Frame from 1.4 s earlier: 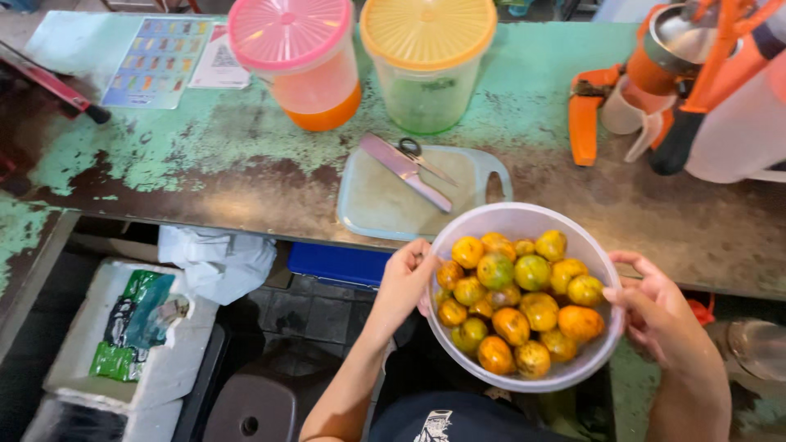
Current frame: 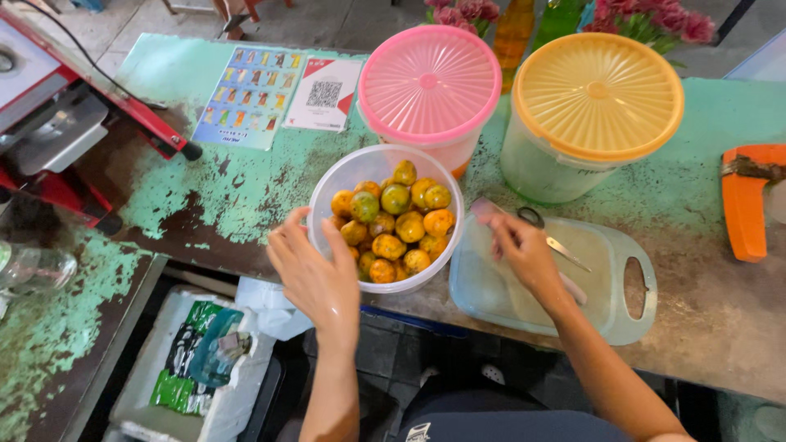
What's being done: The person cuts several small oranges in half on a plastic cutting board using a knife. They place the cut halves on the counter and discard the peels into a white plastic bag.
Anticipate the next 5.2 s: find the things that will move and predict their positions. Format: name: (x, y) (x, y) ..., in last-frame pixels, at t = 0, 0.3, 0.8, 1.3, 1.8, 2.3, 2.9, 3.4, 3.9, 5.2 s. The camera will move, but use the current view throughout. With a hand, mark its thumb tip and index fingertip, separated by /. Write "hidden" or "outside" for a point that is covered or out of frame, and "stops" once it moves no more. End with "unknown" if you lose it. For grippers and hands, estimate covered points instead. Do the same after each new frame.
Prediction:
clear plastic tub of oranges: (386, 220) (364, 223) stops
black-handled scissors: (549, 237) (549, 237) (536, 240) (623, 79) (595, 92) (595, 92) (595, 92) (595, 92) (595, 92) hidden
pink kitchen knife: (497, 221) (497, 221) (497, 221) (497, 221) (504, 232) (521, 231) (542, 247) (553, 265) (540, 243) hidden
small orange: hidden hidden hidden hidden hidden (430, 205) (522, 256) (515, 256) (528, 254) hidden
left hand: (327, 228)/(311, 221) (516, 261)/(516, 243) (533, 263)/(513, 229) (551, 262)/(544, 230) (440, 233)/(443, 213) (457, 230)/(429, 210) (539, 266)/(535, 245) (545, 260)/(525, 241) (552, 264)/(537, 244) (268, 373)/(276, 365)
right hand: (492, 225)/(482, 223) (533, 269)/(542, 246) (568, 254)/(571, 247) (669, 100)/(674, 96) (520, 266)/(524, 242) (548, 266)/(549, 255) (555, 291)/(572, 263) (574, 303)/(578, 292) (565, 284)/(571, 254) (232, 344)/(252, 325)

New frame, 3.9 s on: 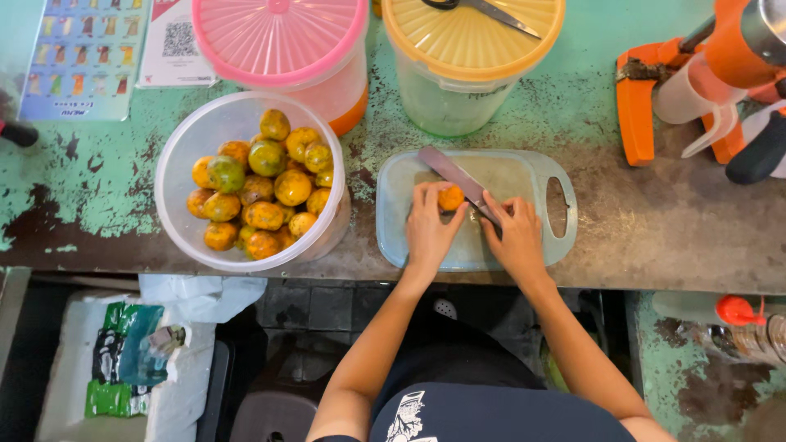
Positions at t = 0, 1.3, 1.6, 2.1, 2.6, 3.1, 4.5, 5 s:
pink kitchen knife: (462, 184) hidden hidden hidden hidden hidden (485, 200) (485, 200)
small orange: (451, 196) hidden hidden hidden hidden hidden (465, 204) (465, 204)
white plastic bag: hidden (161, 329) (163, 310) (217, 314) (218, 318) (228, 321) (237, 336) (252, 342)
left hand: (465, 207)/(450, 187) (207, 359)/(216, 349) (217, 342)/(227, 334) (221, 329)/(219, 330) (233, 333)/(236, 334) (246, 343)/(248, 333) (261, 358)/(266, 372) (290, 368)/(296, 376)
right hand: (482, 224)/(485, 193) (153, 340)/(174, 316) (159, 302)/(168, 297) (232, 318)/(237, 313) (232, 326)/(238, 312) (239, 306)/(248, 301) (270, 323)/(281, 323) (297, 339)/(306, 338)

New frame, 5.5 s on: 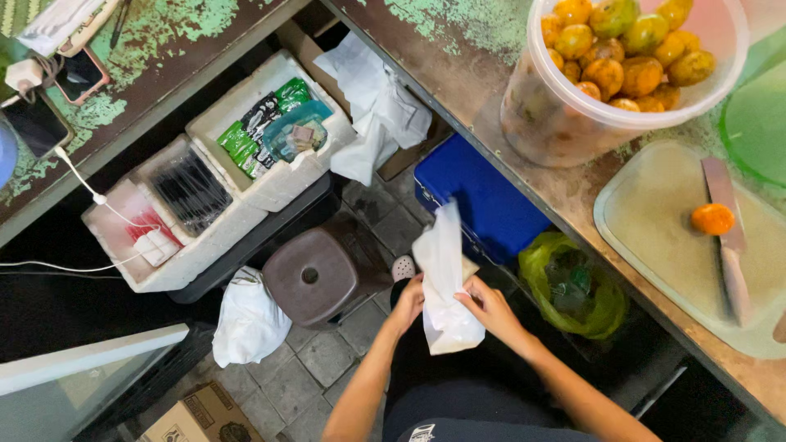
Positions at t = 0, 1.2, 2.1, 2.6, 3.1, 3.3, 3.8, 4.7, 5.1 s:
white plastic bag: (447, 282) (619, 346) (635, 401) (696, 420) (729, 431) (682, 430) outside outside outside
left hand: (427, 284)/(432, 272) (558, 311)/(553, 269) (609, 290)/(612, 307) (681, 281)/(735, 316) (665, 294)/(680, 312) (634, 305)/(620, 305) (665, 425)/(695, 412) outside outside
right hand: (457, 299)/(464, 298) (662, 377)/(656, 357) outside outside outside outside outside outside outside

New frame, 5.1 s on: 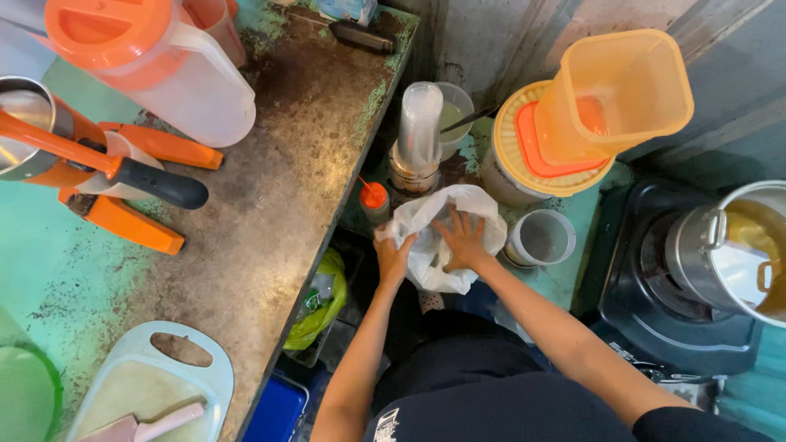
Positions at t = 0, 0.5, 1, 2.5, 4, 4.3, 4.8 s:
white plastic bag: (442, 237) (451, 239) (380, 221) (281, 212) (311, 194) (306, 194) (286, 219)
left hand: (416, 235)/(403, 230) (427, 233)/(406, 212) (299, 253)/(302, 229) (332, 250)/(283, 224) (250, 246)/(230, 234) (228, 269)/(198, 257) (141, 437)/(103, 439)
right hand: (446, 271)/(434, 219) (462, 276)/(435, 229) (407, 261)/(347, 221) (274, 161)/(261, 159) (333, 227)/(289, 219) (323, 214)/(275, 203) (241, 307)/(234, 306)

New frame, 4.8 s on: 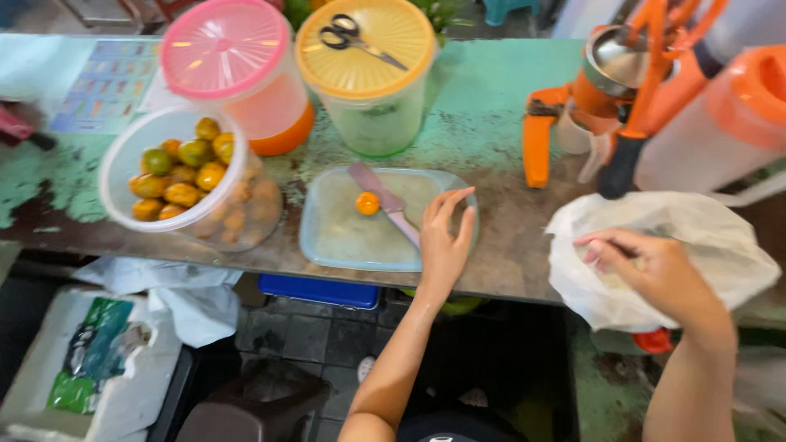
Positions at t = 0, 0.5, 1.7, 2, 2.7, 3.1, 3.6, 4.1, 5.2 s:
pink kitchen knife: (388, 203) (404, 189) (410, 201) (400, 201) (388, 202) (387, 199) (384, 191) (383, 193) (434, 199)
small orange: (367, 204) (390, 202) (384, 204) (381, 198) (381, 202) (381, 204) (380, 200) (381, 202) (386, 186)
left hand: (472, 214)/(467, 192) (388, 211)/(375, 187) (379, 214)/(376, 187) (378, 203)/(373, 180) (378, 202)/(372, 186) (378, 202)/(373, 190) (378, 200)/(374, 191) (377, 202)/(373, 191) (373, 207)/(355, 170)
right hand: (600, 251)/(586, 244) (418, 224)/(416, 199) (413, 230)/(422, 217) (405, 230)/(413, 218) (395, 229)/(402, 216) (395, 226)/(403, 218) (393, 218)/(400, 210) (394, 224)/(400, 214) (437, 233)/(443, 235)

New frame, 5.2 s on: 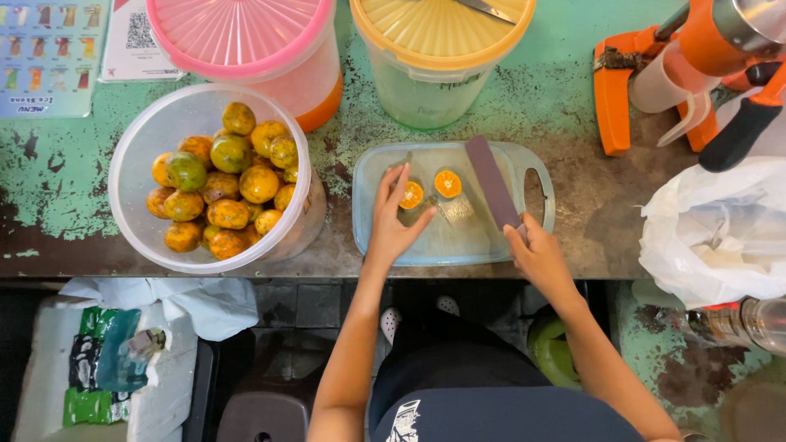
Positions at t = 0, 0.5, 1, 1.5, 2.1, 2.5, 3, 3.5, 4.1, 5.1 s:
pink kitchen knife: (495, 189) (488, 187) (488, 190) (492, 191) (481, 195) (476, 194) (471, 184) (455, 175) (473, 198) (499, 184)
small orange: (448, 184) (450, 186) (466, 186) (476, 193) (468, 197) (465, 197) (466, 198) (464, 199) (459, 197) (478, 207)
left hand: (433, 211)/(406, 165) (453, 200)/(447, 172) (480, 210)/(466, 168) (456, 193)/(481, 198) (472, 202)/(461, 183) (470, 202)/(462, 189) (471, 203)/(463, 188) (469, 208)/(462, 191) (466, 208)/(456, 181) (480, 227)/(454, 172)
right hand: (507, 232)/(509, 232) (501, 223)/(514, 229) (501, 225)/(513, 229) (502, 225)/(516, 232) (496, 230)/(508, 234) (494, 233)/(503, 229) (490, 224)/(495, 210) (477, 211)/(483, 204) (495, 235)/(502, 231) (502, 224)/(502, 210)

